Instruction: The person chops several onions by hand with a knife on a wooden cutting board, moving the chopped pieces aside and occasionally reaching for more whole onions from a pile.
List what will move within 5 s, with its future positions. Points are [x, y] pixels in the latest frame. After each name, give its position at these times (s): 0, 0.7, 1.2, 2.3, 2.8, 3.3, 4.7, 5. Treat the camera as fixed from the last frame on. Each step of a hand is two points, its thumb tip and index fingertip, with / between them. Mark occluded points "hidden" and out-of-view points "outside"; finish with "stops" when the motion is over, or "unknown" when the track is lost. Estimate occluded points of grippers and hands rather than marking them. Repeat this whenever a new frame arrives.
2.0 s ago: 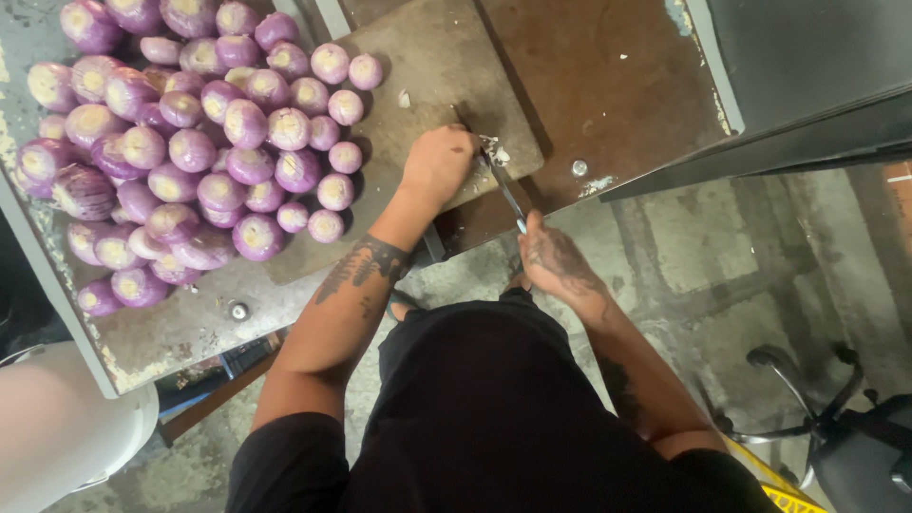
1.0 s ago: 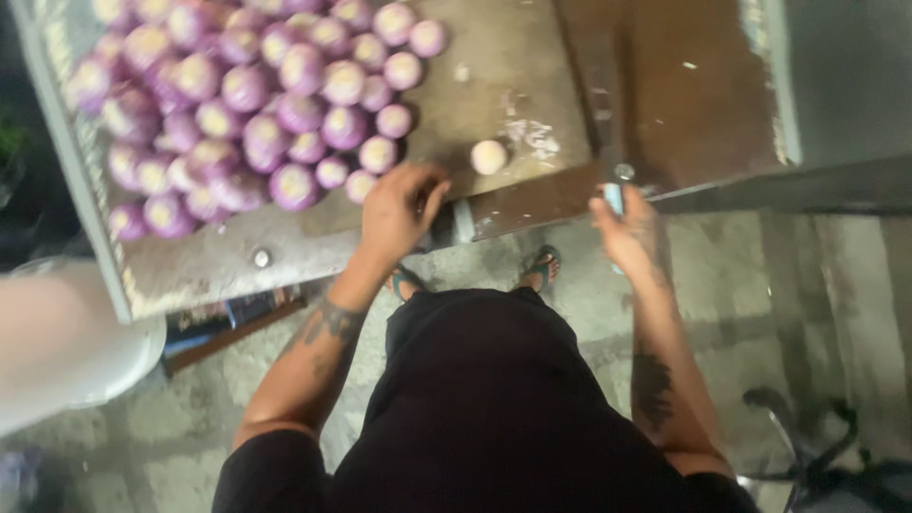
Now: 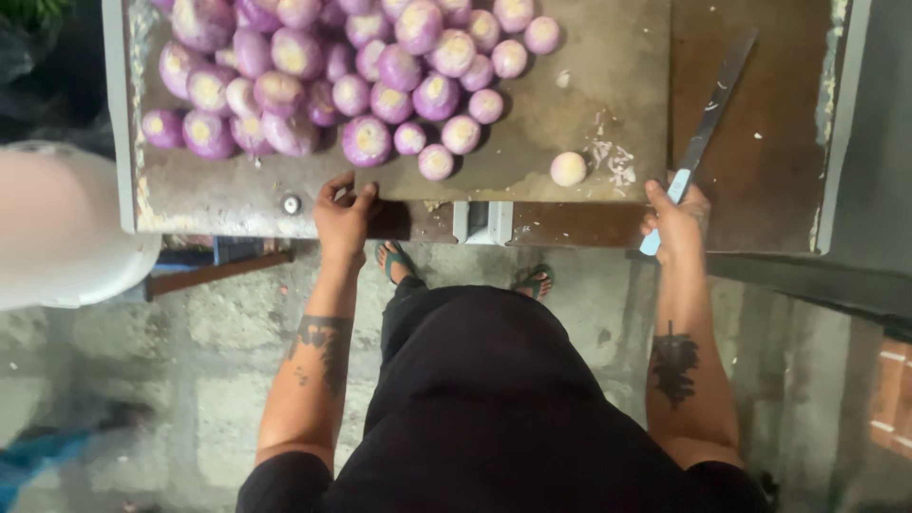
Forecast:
knife with light blue handle: [700, 143] [693, 127] [633, 163] [572, 171] [591, 211] [587, 193] [567, 183] [575, 189]
left hand: [371, 186]/[354, 175] [363, 182]/[349, 175] [538, 210]/[573, 158] [565, 171]/[568, 149] [559, 174]/[569, 152] [560, 180]/[570, 152] [555, 168]/[567, 149] [555, 165]/[562, 154]
right hand: [649, 184]/[661, 174] [642, 173]/[656, 163] [622, 218]/[618, 208] [575, 229]/[587, 228] [601, 268]/[612, 257] [590, 252]/[601, 249] [569, 231]/[579, 230] [585, 240]/[594, 241]

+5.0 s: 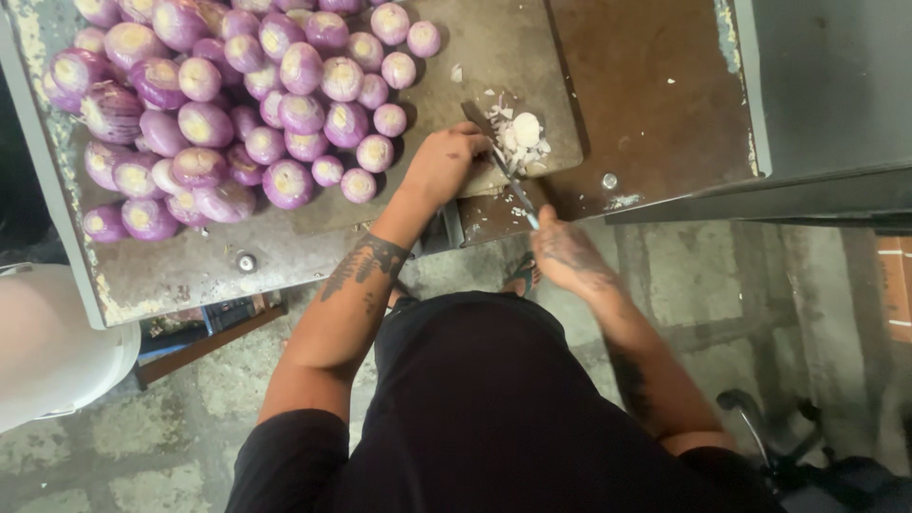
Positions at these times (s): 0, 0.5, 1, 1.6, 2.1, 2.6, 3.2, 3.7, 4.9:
knife with light blue handle: [512, 182] [508, 188] [525, 163] [517, 202] [512, 182] [505, 174] [497, 175] [519, 163] [520, 185]
small pale peeled onion: [489, 152] [493, 144] [493, 151] [485, 148] [481, 140] [481, 146] [482, 155] [489, 123] [489, 156]
left hand: [482, 165]/[486, 154] [480, 157]/[492, 154] [483, 172]/[496, 150] [483, 164]/[486, 151] [483, 165]/[482, 147] [478, 159]/[481, 150] [481, 152]/[483, 138] [490, 141]/[491, 109] [483, 166]/[488, 142]
right hand: [533, 229]/[543, 227] [527, 226]/[537, 223] [538, 218]/[549, 215] [536, 239]/[545, 236] [536, 224]/[545, 228] [524, 224]/[533, 224] [515, 222]/[523, 218] [534, 211]/[542, 215] [536, 226]/[549, 228]

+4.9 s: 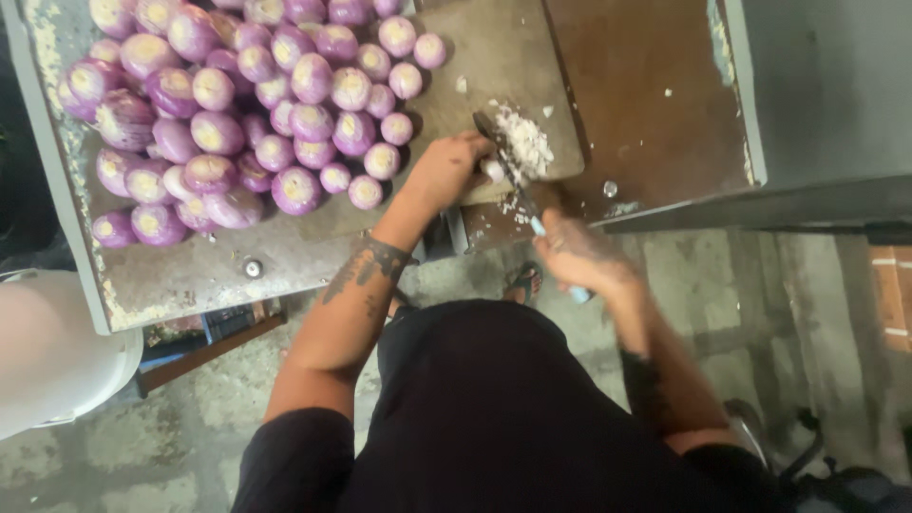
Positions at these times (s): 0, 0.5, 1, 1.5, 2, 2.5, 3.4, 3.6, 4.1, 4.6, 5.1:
knife with light blue handle: [522, 197] [521, 192] [503, 186] [509, 185] [503, 189] [516, 173] [509, 205] [515, 204] [497, 187] [529, 182] [509, 178]
small peeled purple onion: [382, 161] [382, 161] [382, 161] [382, 161] [382, 161] [382, 161] [382, 161] [382, 161] [382, 161] [381, 161] [461, 167]
left hand: [485, 177]/[490, 154] [486, 177]/[489, 158] [487, 176]/[489, 158] [483, 174]/[486, 162] [482, 170]/[492, 168] [482, 179]/[492, 158] [477, 180]/[482, 168] [475, 181]/[484, 167] [475, 177]/[477, 168] [425, 168]/[407, 140] [465, 189]/[455, 142]
right hand: [537, 236]/[550, 239] [531, 229]/[542, 233] [503, 230]/[513, 231] [518, 222]/[529, 227] [519, 230]/[525, 223] [529, 217]/[539, 212] [518, 243]/[531, 242] [524, 239]/[534, 242] [512, 225]/[526, 225] [533, 215]/[544, 214] [520, 223]/[529, 230]

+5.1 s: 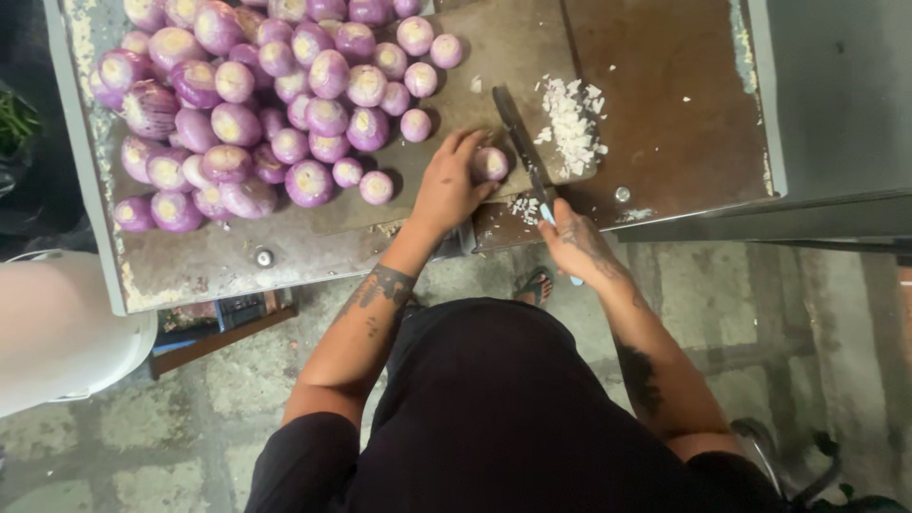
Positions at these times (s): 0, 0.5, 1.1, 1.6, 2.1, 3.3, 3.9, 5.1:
knife with light blue handle: [536, 178] [548, 173] [517, 172] [527, 178] [547, 211] [527, 168] [526, 185] [585, 158]
small peeled purple onion: [490, 164] [499, 150] [503, 157] [502, 158] [502, 164] [500, 157] [501, 164] [528, 153]
left hand: [492, 186]/[485, 139] [498, 176]/[500, 136] [498, 176]/[507, 139] [496, 177]/[502, 144] [497, 179]/[498, 145] [501, 170]/[499, 156] [492, 170]/[499, 155] [499, 187]/[532, 166]
right hand: [544, 223]/[552, 231] [556, 228]/[569, 222] [527, 217]/[538, 218] [549, 230]/[560, 228] [567, 250]/[574, 249] [547, 215]/[559, 220] [542, 228]/[554, 223] [594, 212]/[604, 211]

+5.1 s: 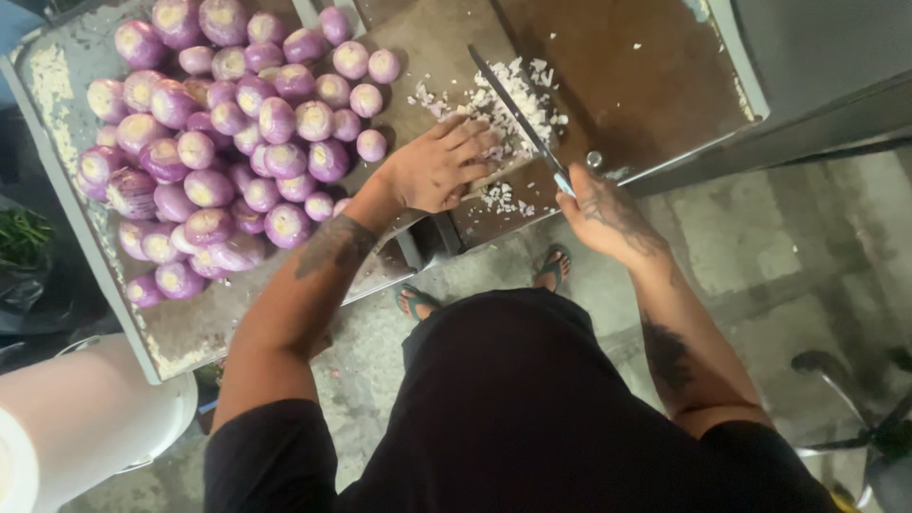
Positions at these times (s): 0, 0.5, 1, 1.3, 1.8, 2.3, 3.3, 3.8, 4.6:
knife with light blue handle: [542, 145] [518, 164] [515, 183] [520, 181] [493, 166] [505, 172] [481, 165] [499, 197] [483, 181]
small peeled purple onion: [482, 154] [476, 154] [477, 150] [473, 152] [473, 156] [471, 156] [469, 170] [463, 165] [462, 174]
left hand: [462, 192]/[489, 166] [481, 174]/[473, 131] [473, 165]/[477, 145] [471, 167]/[473, 140] [473, 175]/[472, 152] [473, 175]/[469, 155] [464, 186]/[467, 164] [461, 180]/[464, 168] [456, 188]/[459, 172]
right hand: [561, 197]/[572, 193] [541, 211]/[551, 199] [537, 220]/[547, 210] [547, 213]/[557, 204] [518, 214]/[530, 211] [532, 217]/[544, 217] [511, 217]/[521, 205] [524, 231]/[533, 223] [513, 227]/[518, 227]

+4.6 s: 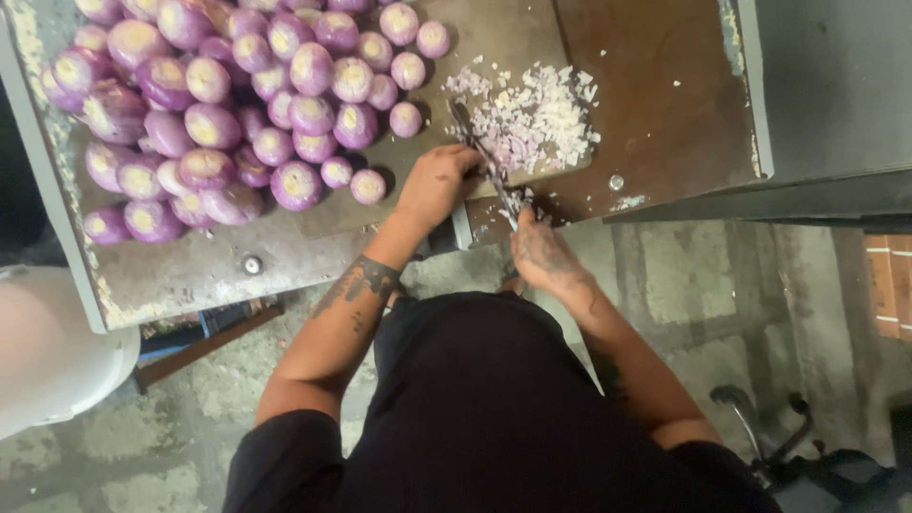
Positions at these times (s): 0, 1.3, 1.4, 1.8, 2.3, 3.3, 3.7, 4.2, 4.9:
knife with light blue handle: [494, 177] [541, 177] [521, 184] [509, 169] [508, 158] [493, 172] [516, 190] [503, 170] [516, 183]
small peeled purple onion: [482, 167] [499, 147] [499, 148] [495, 149] hidden hidden hidden hidden hidden
small peeled purple onion: [405, 120] [405, 120] [405, 120] [405, 120] [405, 120] [422, 115] [477, 152] [477, 143] [488, 150]
left hand: [473, 179]/[479, 164] [502, 156]/[497, 142] [504, 155]/[496, 147] [500, 152]/[495, 144] [470, 149]/[442, 117] [439, 126]/[430, 101] [477, 174]/[467, 137] [481, 162]/[474, 133] [480, 167]/[483, 141]
right hand: [518, 228]/[521, 228] [557, 226]/[567, 221] [536, 225]/[548, 208] [528, 222]/[533, 221] [529, 216]/[538, 210] [511, 219]/[522, 221] [540, 240]/[550, 230] [515, 213]/[523, 214] [538, 235]/[546, 235]

